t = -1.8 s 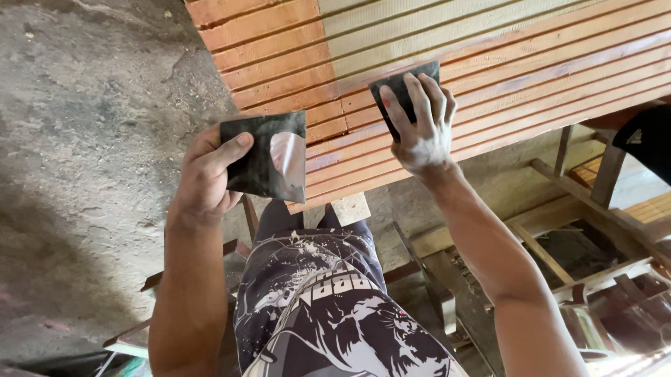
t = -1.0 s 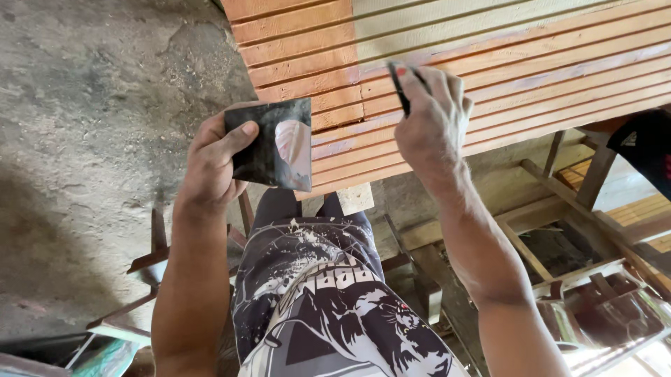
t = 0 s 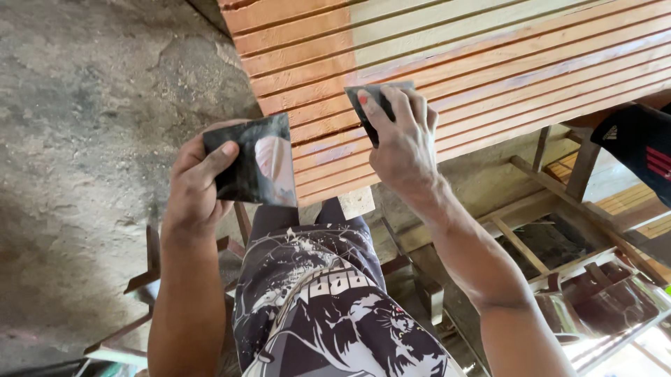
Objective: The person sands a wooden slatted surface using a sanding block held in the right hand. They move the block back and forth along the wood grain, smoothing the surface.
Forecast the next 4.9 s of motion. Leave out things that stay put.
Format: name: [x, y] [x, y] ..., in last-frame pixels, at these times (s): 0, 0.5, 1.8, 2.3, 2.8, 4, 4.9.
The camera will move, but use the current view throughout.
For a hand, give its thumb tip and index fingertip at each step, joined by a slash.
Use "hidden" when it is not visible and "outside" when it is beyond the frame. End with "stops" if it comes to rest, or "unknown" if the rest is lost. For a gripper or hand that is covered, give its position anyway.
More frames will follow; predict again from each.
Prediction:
dark square scraper with a blob of pink putty: [251, 160] [254, 159] [255, 170] [276, 157] [272, 157] [281, 159] [304, 160]
plain dark square scraper: [380, 110] [390, 87] [425, 97] [343, 108] [432, 91] [388, 97] [421, 79]
left hand: [230, 142]/[244, 124] [233, 145]/[248, 128] [239, 146]/[254, 131] [258, 141]/[271, 129] [253, 146]/[265, 135] [262, 146]/[274, 134] [288, 146]/[301, 141]
right hand: [380, 124]/[368, 94] [388, 113]/[371, 79] [420, 105]/[412, 65] [360, 117]/[346, 89] [425, 115]/[408, 80] [386, 120]/[381, 83] [416, 105]/[408, 62]

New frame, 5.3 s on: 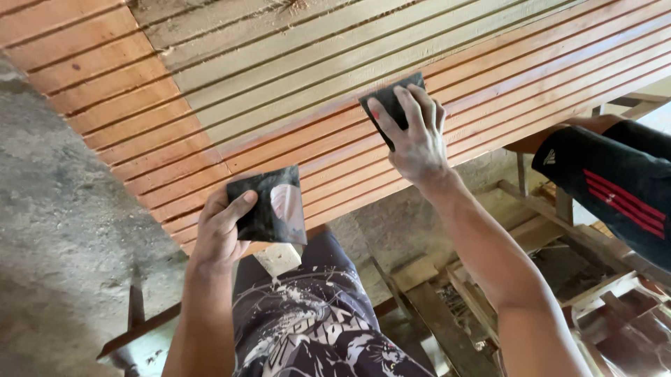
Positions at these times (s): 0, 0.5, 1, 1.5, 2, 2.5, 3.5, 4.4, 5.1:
dark square scraper with a blob of pink putty: [267, 206] [277, 198] [286, 202] [321, 186] [309, 160] [245, 174] [245, 174] [256, 181] [294, 175]
plain dark square scraper: [395, 107] [392, 100] [399, 98] [406, 166] [375, 205] [358, 122] [403, 106] [420, 103] [467, 102]
left hand: [250, 193]/[261, 186] [259, 187]/[270, 180] [268, 190]/[280, 182] [309, 164]/[320, 157] [297, 141]/[313, 135] [227, 160]/[238, 151] [228, 165]/[239, 156] [238, 169]/[250, 154] [283, 161]/[292, 147]
right hand: [395, 130]/[370, 98] [393, 127]/[371, 97] [400, 125]/[376, 94] [397, 174]/[380, 157] [393, 220]/[357, 208] [351, 141]/[331, 119] [393, 129]/[375, 106] [416, 121]/[398, 96] [460, 112]/[453, 84]

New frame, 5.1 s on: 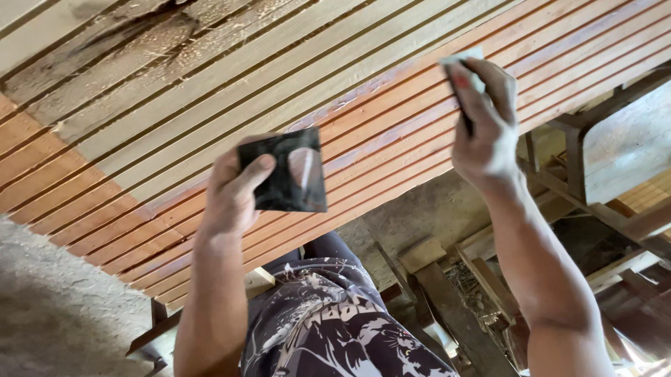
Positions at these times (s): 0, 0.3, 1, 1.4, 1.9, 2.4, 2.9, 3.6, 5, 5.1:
dark square scraper with a blob of pink putty: [283, 172] [367, 142] [431, 134] [435, 110] [315, 86] [286, 117] [292, 113] [295, 126] [342, 68] [342, 88]
plain dark square scraper: [461, 87] [471, 145] [505, 163] [494, 137] [440, 89] [407, 73] [419, 69] [432, 66] [450, 61] [443, 57]
left hand: [270, 158]/[280, 143] [354, 133]/[359, 115] [433, 111]/[433, 115] [440, 85]/[444, 93] [300, 66]/[316, 65] [269, 99]/[282, 96] [275, 95]/[287, 87] [280, 103]/[291, 96] [329, 43]/[340, 31] [328, 66]/[338, 56]
right hand: [455, 98]/[446, 69] [474, 171]/[479, 122] [495, 184]/[495, 160] [501, 164]/[468, 144] [438, 116]/[419, 87] [402, 91]/[386, 63] [406, 90]/[394, 60] [430, 87]/[403, 56] [447, 83]/[423, 64] [437, 76]/[415, 55]

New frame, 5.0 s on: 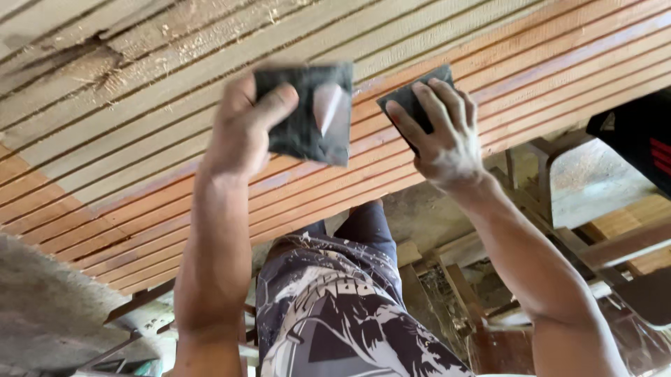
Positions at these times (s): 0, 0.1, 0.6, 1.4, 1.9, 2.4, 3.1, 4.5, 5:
dark square scraper with a blob of pink putty: [305, 112] [308, 127] [290, 140] [286, 147] [289, 150] [289, 157] [351, 158] [277, 154] [283, 150]
plain dark square scraper: [419, 106] [414, 100] [416, 95] [435, 87] [438, 81] [448, 73] [402, 181] [448, 44] [493, 16]
left hand: [292, 89]/[305, 77] [293, 106]/[306, 95] [279, 127]/[288, 117] [277, 134]/[287, 124] [278, 140]/[288, 125] [278, 144]/[288, 133] [343, 137]/[355, 127] [260, 138]/[271, 122] [266, 138]/[276, 123]
right hand: [417, 125]/[392, 106] [409, 116]/[387, 96] [406, 114]/[387, 93] [419, 107]/[405, 86] [427, 102]/[409, 81] [439, 92]/[420, 71] [400, 203]/[382, 192] [448, 69]/[418, 36] [488, 50]/[466, 18]

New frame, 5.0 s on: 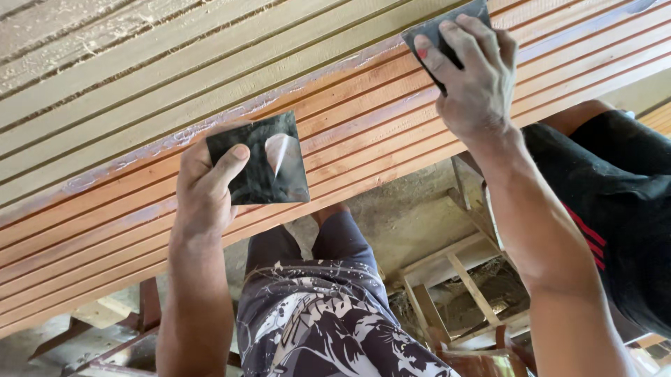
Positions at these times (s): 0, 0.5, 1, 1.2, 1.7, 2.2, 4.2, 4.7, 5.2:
dark square scraper with a blob of pink putty: [259, 160] [266, 157] [270, 160] [271, 157] [275, 159] [252, 197] [267, 214] [365, 207] [261, 233]
plain dark square scraper: [448, 41] [452, 44] [466, 33] [470, 36] [366, 58] [449, 6] [379, 35] [428, 189] [488, 9]
left hand: [242, 148]/[252, 134] [249, 145]/[258, 133] [255, 148]/[265, 137] [255, 147]/[264, 136] [256, 151]/[266, 137] [233, 189]/[238, 172] [249, 208]/[258, 194] [338, 203]/[355, 176] [242, 228]/[251, 209]
right hand: [445, 70]/[424, 42] [451, 68]/[430, 46] [458, 53]/[444, 30] [472, 55]/[449, 45] [378, 81]/[377, 65] outside [405, 24]/[360, 35] [418, 205]/[416, 193] [485, 12]/[486, 19]

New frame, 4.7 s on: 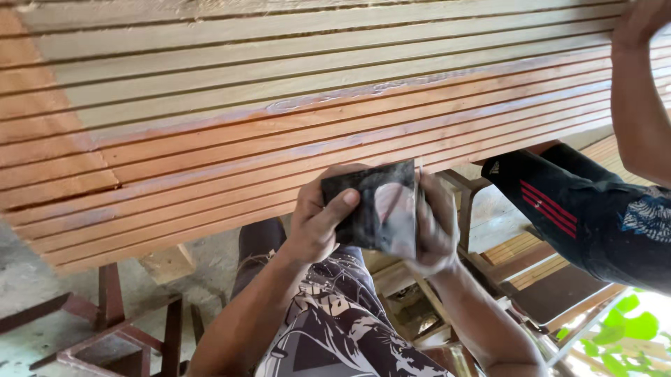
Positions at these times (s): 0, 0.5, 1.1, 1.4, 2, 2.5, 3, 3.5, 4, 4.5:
dark square scraper with a blob of pink putty: [371, 207] [251, 224] [178, 235] [296, 209] [347, 170] [346, 158] [245, 194] [242, 190] [242, 200] [241, 199]
plain dark square scraper: [420, 204] [470, 75] [243, 101] [342, 258] [402, 184] [396, 201] [392, 108] [380, 99] [380, 124] [384, 130]
left hand: [350, 198]/[365, 178] [233, 215]/[244, 198] [155, 233]/[165, 211] [278, 191]/[294, 177] [336, 147]/[350, 136] [337, 144]/[345, 129] [224, 185]/[232, 164] [220, 187]/[231, 165] [222, 193]/[230, 172] [221, 194]/[228, 171]
right hand: [407, 218]/[412, 205] [468, 77]/[467, 83] [256, 121]/[246, 95] [334, 277]/[335, 261] [387, 192]/[388, 174] [406, 210]/[380, 194] [388, 126]/[370, 97] [382, 118]/[363, 95] [378, 131]/[363, 105] [382, 142]/[365, 115]

